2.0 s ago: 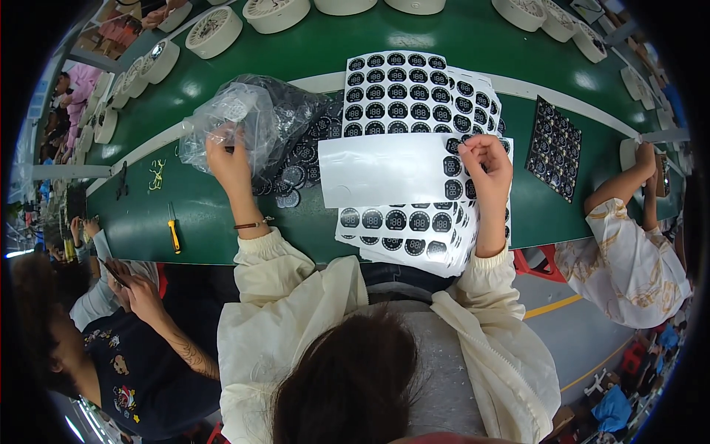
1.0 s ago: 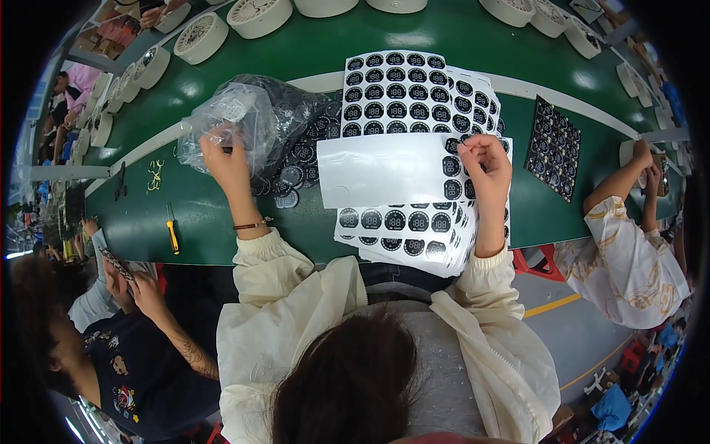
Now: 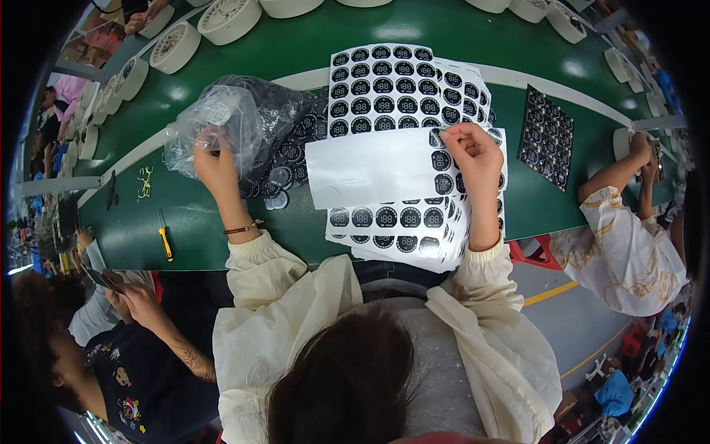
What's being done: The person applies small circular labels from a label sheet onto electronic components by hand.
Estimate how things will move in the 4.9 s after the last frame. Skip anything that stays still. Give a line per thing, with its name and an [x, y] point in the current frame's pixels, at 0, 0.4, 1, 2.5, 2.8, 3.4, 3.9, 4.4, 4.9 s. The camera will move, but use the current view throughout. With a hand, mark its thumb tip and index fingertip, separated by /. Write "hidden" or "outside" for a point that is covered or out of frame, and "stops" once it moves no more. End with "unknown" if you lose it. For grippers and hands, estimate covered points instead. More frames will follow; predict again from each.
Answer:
mostly peeled label sheet: [402, 166] [402, 166] [402, 166] [503, 126] [502, 125] [518, 135] stops
full sheet of round black labels: [384, 121] [384, 121] [384, 121] [362, 136] [337, 117] [497, 153] [474, 159] [570, 207] [471, 245]
left hand: [223, 134]/[215, 128] [222, 134]/[215, 129] [202, 165]/[195, 159] [340, 192]/[310, 151] [319, 203]/[277, 164] [384, 262]/[367, 205] [405, 254]/[411, 216] [381, 265]/[402, 244] [373, 270]/[394, 241]
right hand: [443, 137]/[449, 132] [443, 136]/[448, 132] [451, 134]/[461, 117] [547, 186]/[557, 184] [540, 193]/[562, 191] [485, 228]/[499, 178] [475, 194]/[515, 133] [439, 253]/[465, 229] [450, 203]/[498, 209]

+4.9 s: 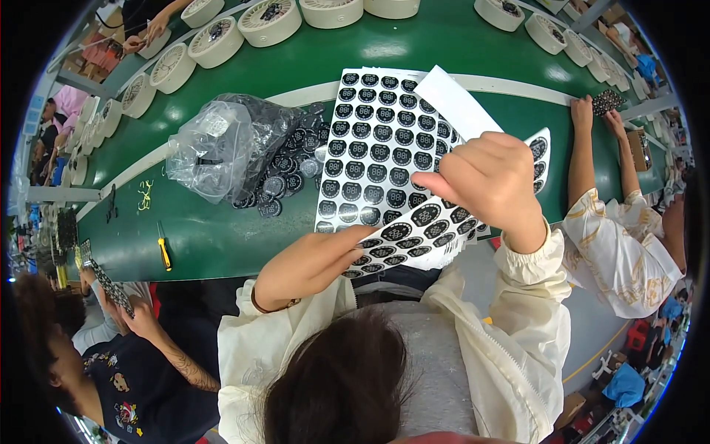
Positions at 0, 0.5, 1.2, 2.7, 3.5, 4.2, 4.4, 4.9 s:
full sheet of round black labels: [444, 219] [435, 217] [424, 178] [438, 138] [432, 212] stops
full sheet of round black labels: [380, 153] [380, 153] [380, 153] [380, 153] [380, 153] [373, 157] [376, 153] [286, 137]
left hand: [359, 255]/[376, 227] [346, 263]/[358, 243] [322, 240]/[329, 227] [338, 229]/[353, 191] [328, 200]/[328, 181] [322, 193]/[313, 179] [323, 194]/[317, 187] [259, 195]/[256, 179]
right hand: [419, 183]/[462, 183] [472, 115]/[510, 138] [561, 97]/[523, 87] [450, 163]/[443, 108] [506, 198]/[516, 178] unknown

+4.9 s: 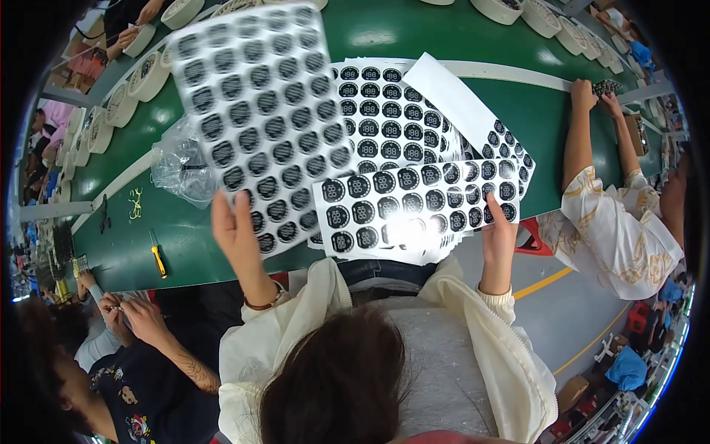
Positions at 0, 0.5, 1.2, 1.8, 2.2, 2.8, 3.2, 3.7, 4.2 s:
full sheet of round black labels: [419, 204] [350, 186] stops
full sheet of round black labels: [264, 133] [229, 140] [385, 118] [378, 145] [390, 158] [389, 154] [414, 145] [432, 155] [451, 170]
left hand: [245, 195]/[241, 179] [196, 217]/[187, 197] [315, 200]/[316, 182] [314, 202]/[312, 168] [320, 197]/[300, 153] [383, 251]/[388, 201] [385, 251]/[410, 223] [390, 234]/[392, 216] [382, 226]/[381, 223]
right hand: [491, 196]/[502, 176] [523, 202]/[526, 193] [438, 187]/[438, 151] [432, 171]/[425, 145] [448, 182]/[439, 149] [413, 188]/[416, 145] [420, 193]/[425, 142] [425, 191]/[441, 153] [476, 169]/[485, 135]

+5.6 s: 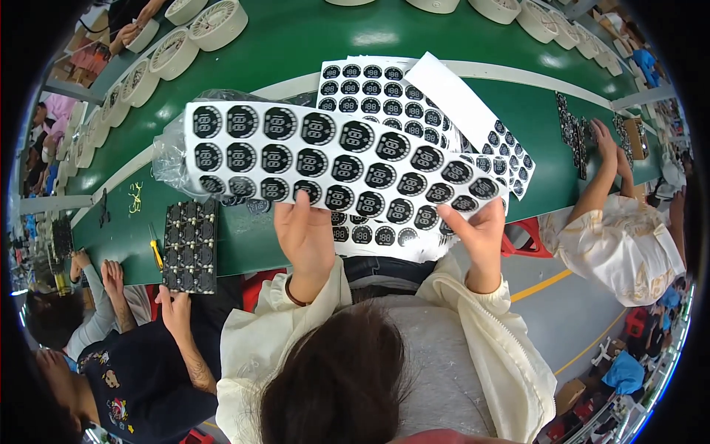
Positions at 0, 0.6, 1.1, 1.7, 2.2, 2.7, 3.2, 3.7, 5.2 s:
mostly peeled label sheet: [470, 115] [470, 115] [470, 115] [473, 107] [482, 97] [572, 97] [392, 158] stops
full sheet of round black labels: [347, 166] [416, 180] [412, 180] [398, 174] [392, 149] [395, 133] [386, 116] stops
black circuit board panel: [191, 246] [191, 246] [191, 246] [191, 246] [191, 246] [191, 246] [191, 246] [191, 246] [215, 246]
left hand: [302, 197]/[291, 165] [324, 194]/[312, 180] [327, 192]/[305, 162] [303, 172]/[296, 160] [292, 147]/[286, 130] [301, 131]/[296, 117] [306, 135]/[298, 116] [270, 173]/[252, 150] [240, 285]/[235, 256]
right hand: [442, 208]/[463, 168] [494, 199]/[504, 173] [503, 188]/[511, 165] [499, 180]/[511, 158] [505, 149]/[508, 129] [565, 178]/[575, 154] [456, 191]/[432, 164] [430, 197]/[423, 167] [432, 186]/[429, 172]

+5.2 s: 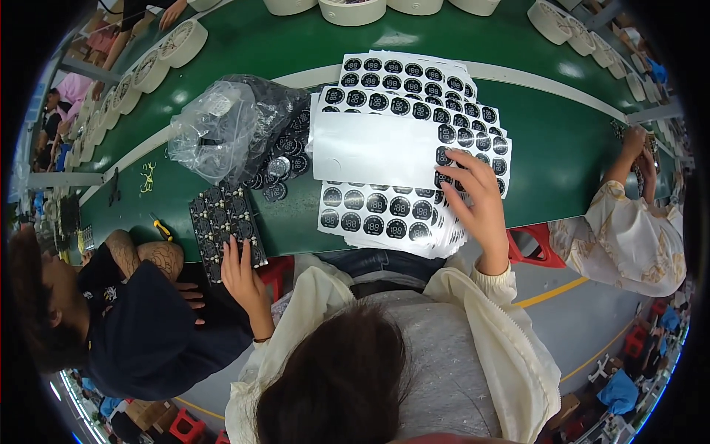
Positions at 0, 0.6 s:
black circuit board panel: [226, 231] [213, 243]
left hand: [249, 270]/[245, 241] [234, 296]/[223, 275]

